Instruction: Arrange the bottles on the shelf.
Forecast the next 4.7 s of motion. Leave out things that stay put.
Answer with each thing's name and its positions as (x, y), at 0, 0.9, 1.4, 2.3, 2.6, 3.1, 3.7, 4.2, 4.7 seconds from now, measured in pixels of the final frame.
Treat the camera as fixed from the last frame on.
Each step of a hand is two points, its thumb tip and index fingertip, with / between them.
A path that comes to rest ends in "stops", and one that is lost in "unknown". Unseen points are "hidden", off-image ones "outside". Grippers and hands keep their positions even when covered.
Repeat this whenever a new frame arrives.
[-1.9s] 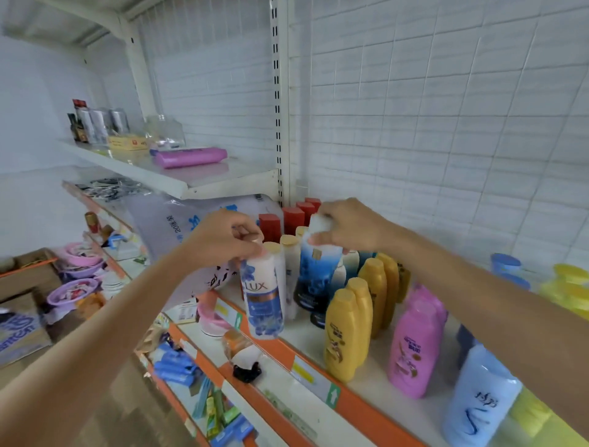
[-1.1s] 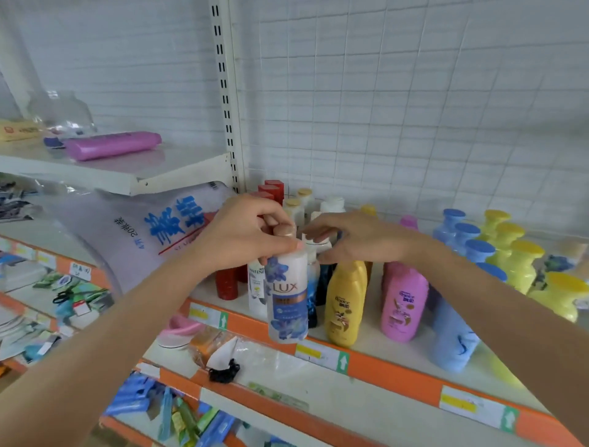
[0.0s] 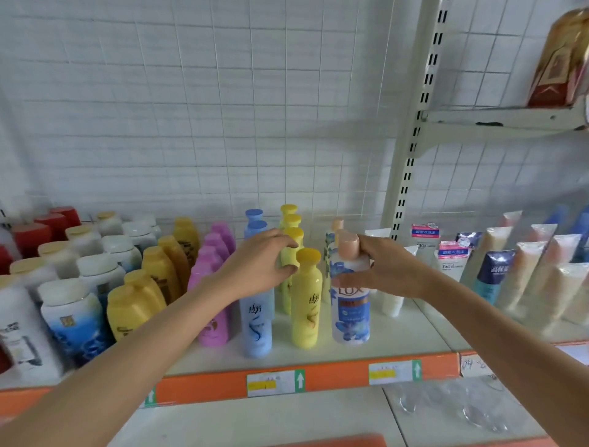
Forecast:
left hand: (299, 265)/(299, 239) (317, 264)/(313, 250) (309, 262)/(307, 247) (268, 274)/(259, 251) (269, 274)/(259, 250) (266, 273)/(258, 251) (267, 274)/(259, 250) (267, 274)/(259, 249) (196, 255)/(200, 242)
right hand: (330, 280)/(339, 259) (339, 287)/(344, 270) (338, 271)/(343, 248) (294, 272)/(295, 255) (289, 270)/(293, 254) (280, 236)/(286, 216) (283, 243)/(286, 227) (302, 279)/(292, 265) (253, 251)/(245, 237)

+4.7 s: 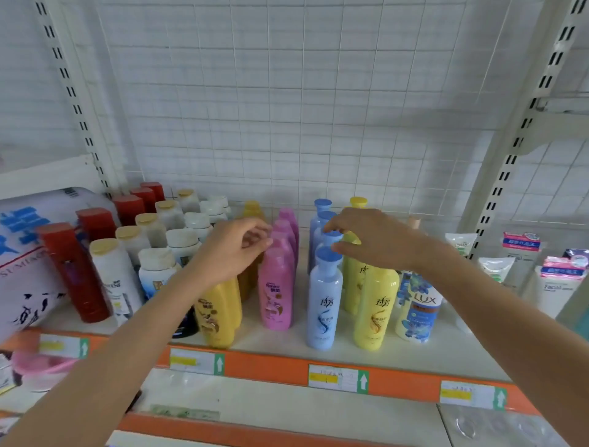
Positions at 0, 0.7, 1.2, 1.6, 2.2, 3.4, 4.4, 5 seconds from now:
blue and black bottle with white cap: (163, 281) (163, 281) (163, 281) (163, 281) (163, 281) (163, 281) (163, 281) (160, 294)
golden yellow shampoo bottle: (214, 313) (214, 313) (214, 313) (214, 313) (214, 313) (214, 313) (225, 297) (226, 307)
left hand: (273, 241)/(276, 227) (221, 258)/(232, 245) (222, 251)/(231, 239) (228, 224)/(233, 219) (231, 235)/(241, 226) (139, 227)/(150, 223) (102, 238)/(110, 228) (106, 265)/(118, 231)
right hand: (331, 243)/(321, 227) (265, 265)/(265, 255) (244, 232)/(255, 233) (239, 224)/(238, 217) (243, 229)/(240, 215) (213, 248)/(208, 236) (198, 277)/(203, 257) (138, 273)/(147, 242)

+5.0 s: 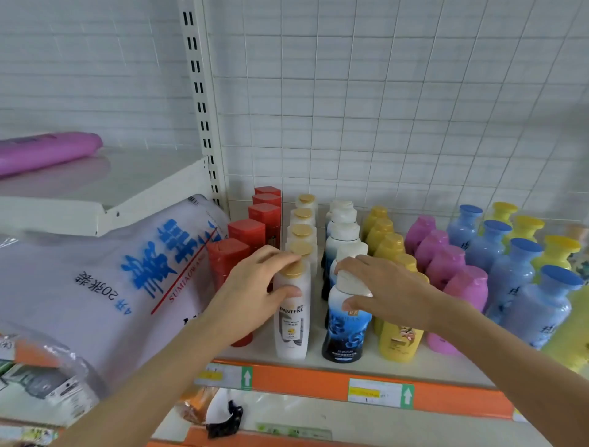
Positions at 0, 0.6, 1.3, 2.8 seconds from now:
red shampoo bottle: (230, 281) (229, 295) (227, 294) (274, 324)
left hand: (301, 289)/(303, 248) (230, 270)/(201, 234) (244, 292)/(224, 260) (467, 308)/(472, 281)
right hand: (335, 297)/(328, 260) (300, 283)/(300, 241) (299, 285)/(297, 249) outside/(588, 273)

